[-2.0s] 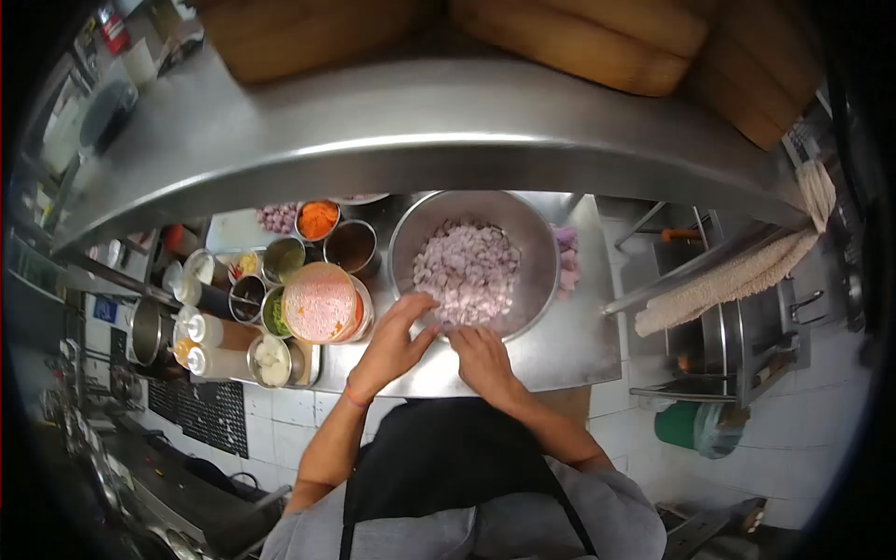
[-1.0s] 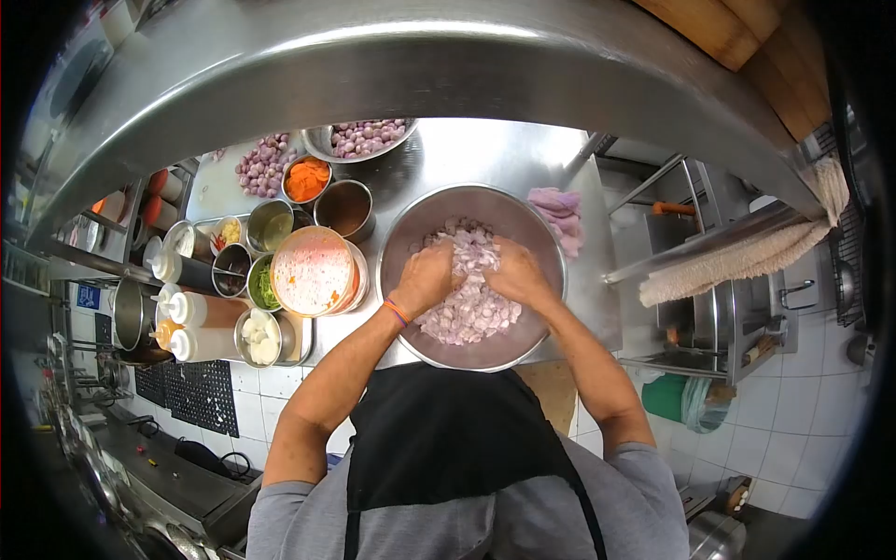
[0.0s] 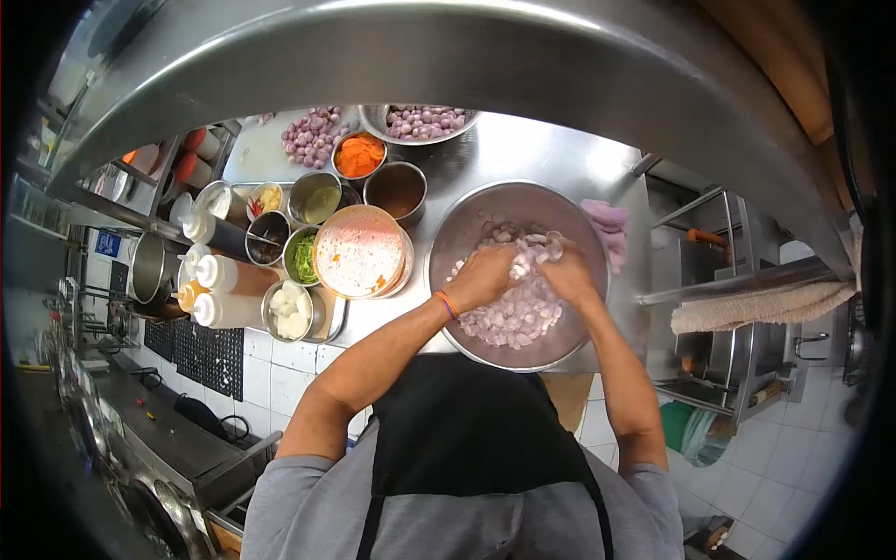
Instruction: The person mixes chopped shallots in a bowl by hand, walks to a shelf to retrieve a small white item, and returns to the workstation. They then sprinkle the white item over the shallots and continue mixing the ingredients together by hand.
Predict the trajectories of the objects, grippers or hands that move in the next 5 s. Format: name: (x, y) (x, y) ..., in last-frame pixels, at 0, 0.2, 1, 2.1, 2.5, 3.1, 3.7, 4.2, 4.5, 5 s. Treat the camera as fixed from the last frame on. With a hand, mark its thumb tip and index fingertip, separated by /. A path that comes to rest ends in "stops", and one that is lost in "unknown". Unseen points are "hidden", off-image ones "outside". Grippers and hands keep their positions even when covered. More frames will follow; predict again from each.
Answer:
left hand: (518, 282)/(518, 257) (498, 307)/(507, 263) (515, 276)/(515, 240) (513, 272)/(504, 252) (481, 335)/(505, 277) (509, 282)/(504, 252) (515, 276)/(512, 254) (519, 273)/(518, 245) (493, 308)/(496, 260) (510, 312)/(515, 258)
right hand: (533, 258)/(536, 241) (544, 291)/(548, 260) (545, 266)/(550, 244) (533, 264)/(540, 250) (522, 341)/(536, 281) (532, 280)/(531, 252) (519, 264)/(516, 265) (531, 273)/(533, 258) (538, 316)/(553, 265) (512, 303)/(511, 272)

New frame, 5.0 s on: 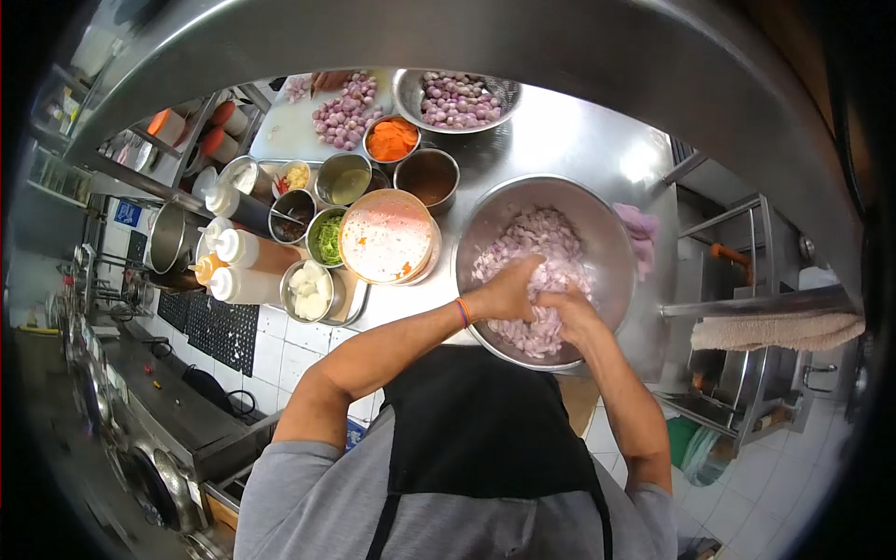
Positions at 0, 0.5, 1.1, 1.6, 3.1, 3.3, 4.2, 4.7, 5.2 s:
left hand: (533, 311)/(543, 257) (534, 271)/(536, 226) (548, 277)/(524, 224) (536, 260)/(529, 231) (529, 269)/(509, 214) (548, 270)/(526, 225) (537, 285)/(553, 251) (536, 264)/(522, 222) (536, 268)/(523, 216)
right hand: (536, 302)/(537, 271) (563, 266)/(575, 246) (533, 252)/(534, 233) (562, 260)/(576, 236) (566, 248)/(582, 234) (551, 230)/(538, 232) (539, 293)/(538, 256) (556, 268)/(567, 235) (524, 249)/(522, 223)

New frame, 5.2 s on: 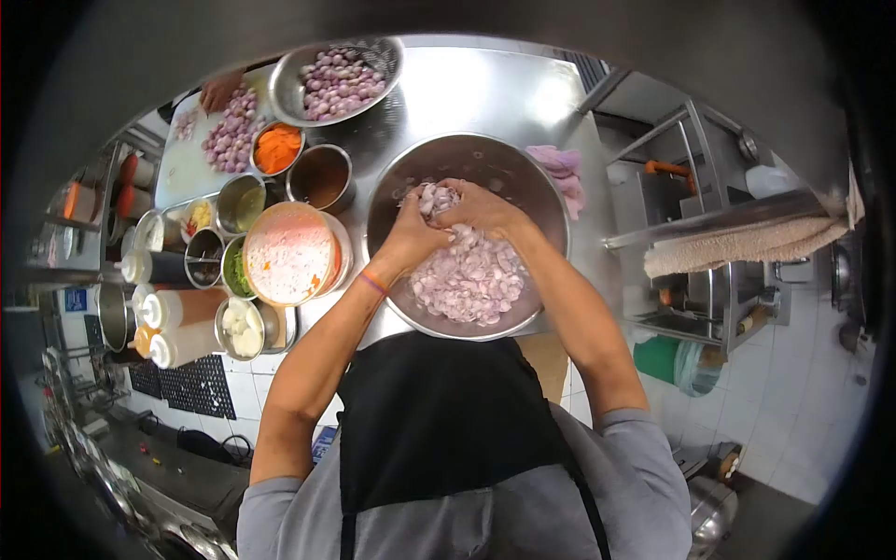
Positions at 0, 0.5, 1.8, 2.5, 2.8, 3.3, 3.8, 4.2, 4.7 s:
left hand: (454, 238)/(428, 187) (464, 265)/(430, 214) (445, 284)/(457, 244) (459, 223)/(457, 188) (450, 230)/(457, 192) (454, 270)/(448, 243) (423, 274)/(431, 250) (448, 263)/(454, 234) (452, 251)/(453, 240)
right hand: (434, 223)/(428, 194) (485, 280)/(477, 233) (479, 290)/(473, 254) (514, 209)/(509, 184) (493, 213)/(497, 200) (468, 264)/(468, 236) (496, 282)/(489, 238) (490, 263)/(487, 229) (493, 241)/(488, 239)

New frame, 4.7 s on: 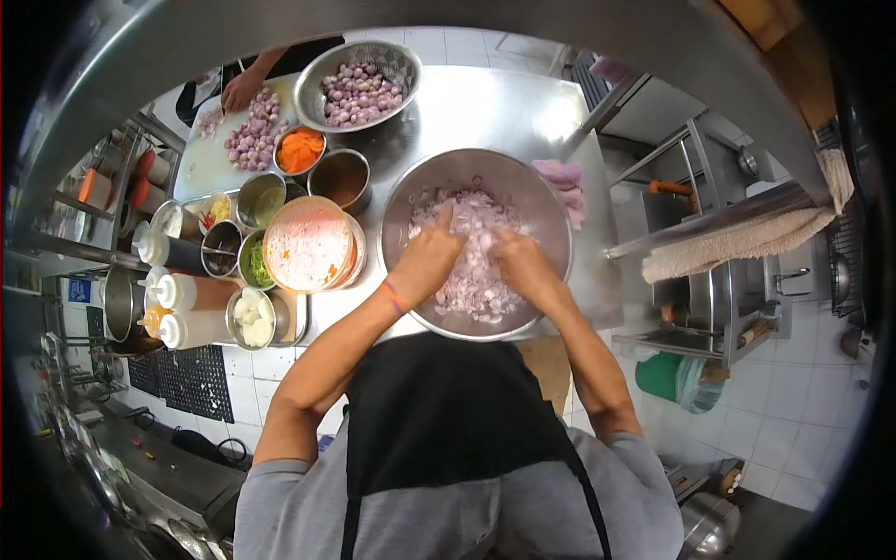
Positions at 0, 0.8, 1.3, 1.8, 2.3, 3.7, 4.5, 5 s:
large steel mixing bowl: (476, 244) (476, 244) (476, 244) (476, 246) (403, 314) (125, 399) (118, 341) (121, 304)
large heap of sliced shallots: (472, 255) (464, 260) (464, 260) (470, 261) (380, 325) (140, 400) (127, 343) (130, 307)
left hand: (463, 248)/(464, 239) (516, 240)/(540, 223) (476, 297)/(464, 290) (448, 312)/(450, 305) (363, 421)/(376, 392) (159, 443)/(162, 435) (132, 384)/(137, 374) (123, 348)/(130, 337)
right hand: (501, 241)/(497, 239) (638, 224)/(634, 222) (587, 241)/(591, 225) (551, 274)/(550, 267) (550, 371)/(571, 337) (152, 382)/(154, 375) (116, 362)/(121, 354) (111, 324)/(116, 318)

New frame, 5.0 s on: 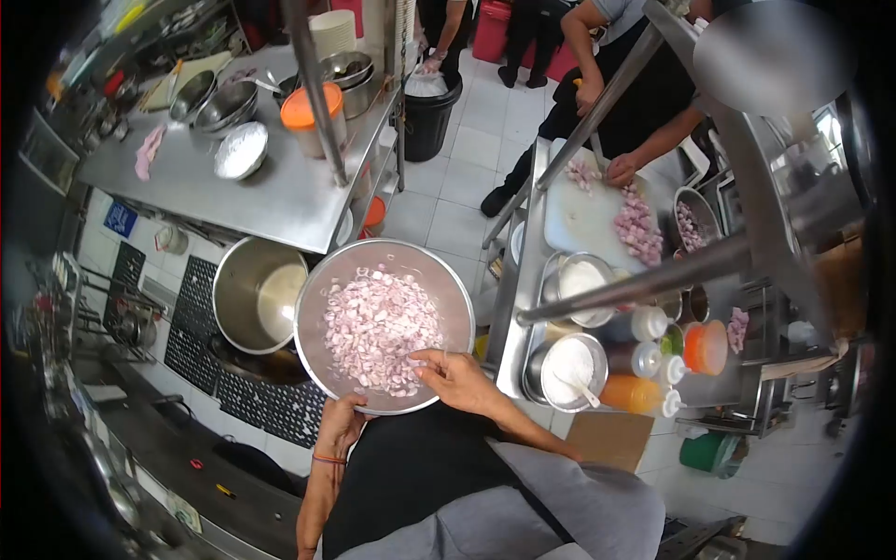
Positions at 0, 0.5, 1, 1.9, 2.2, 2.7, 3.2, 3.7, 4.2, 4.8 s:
large steel mixing bowl: (385, 326) (443, 182) (467, 165) (475, 161) (474, 159) (476, 155) (475, 157) (475, 157) (473, 171) (474, 172)
large heap of sliced shallots: (381, 330) (438, 189) (462, 170) (468, 165) (467, 163) (470, 159) (468, 161) (469, 161) (466, 174) (467, 176)
small pile of sliced shallots: (581, 174) (581, 174) (581, 174) (570, 167) (567, 176) (564, 150) (557, 155) (560, 168) (533, 148) hidden
left hand: (364, 396)/(362, 374) (413, 226)/(414, 224) (445, 195)/(447, 196) (453, 189)/(453, 185) (454, 187)/(453, 184) (456, 181)/(456, 178) (453, 184)/(454, 181) (455, 185)/(456, 181) (449, 199)/(449, 195) (457, 204)/(456, 196)
right hand: (419, 372)/(415, 360) (484, 262)/(483, 255) (551, 216)/(557, 209) (569, 184)/(575, 181) (564, 197)/(574, 184) (561, 161)/(561, 156) (553, 160)/(556, 165) (563, 170)/(563, 177) (534, 159)/(530, 163) (592, 141)/(591, 136)

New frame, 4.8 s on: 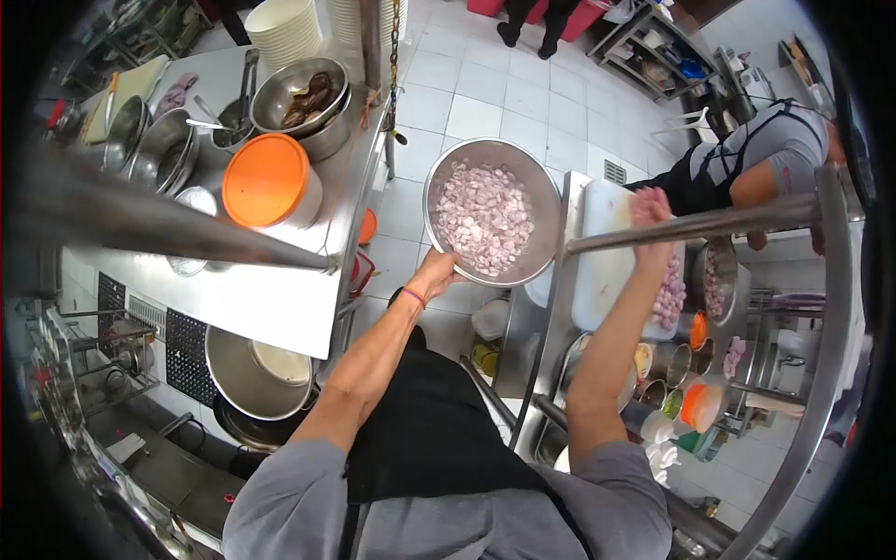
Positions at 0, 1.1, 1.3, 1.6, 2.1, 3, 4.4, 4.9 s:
large steel mixing bowl: (493, 213) (431, 327) (427, 332) (420, 343) (423, 339) (293, 356) (122, 305) (94, 237)
large heap of sliced shallots: (483, 217) (427, 328) (422, 332) (415, 345) (415, 344) (290, 365) (120, 314) (86, 244)
left hand: (464, 260)/(466, 240) (396, 384)/(398, 371) (396, 388)/(399, 375) (400, 399)/(402, 383) (446, 399)/(437, 384) (332, 410)/(321, 392) (137, 358)/(139, 342) (96, 286)/(102, 271)
right hand: (657, 201)/(657, 190) (489, 235)/(505, 200) (477, 200)/(503, 154) (516, 331)/(517, 303) (430, 366)/(406, 359) (318, 376)/(286, 352) (120, 296)/(112, 293) (83, 233)/(89, 228)

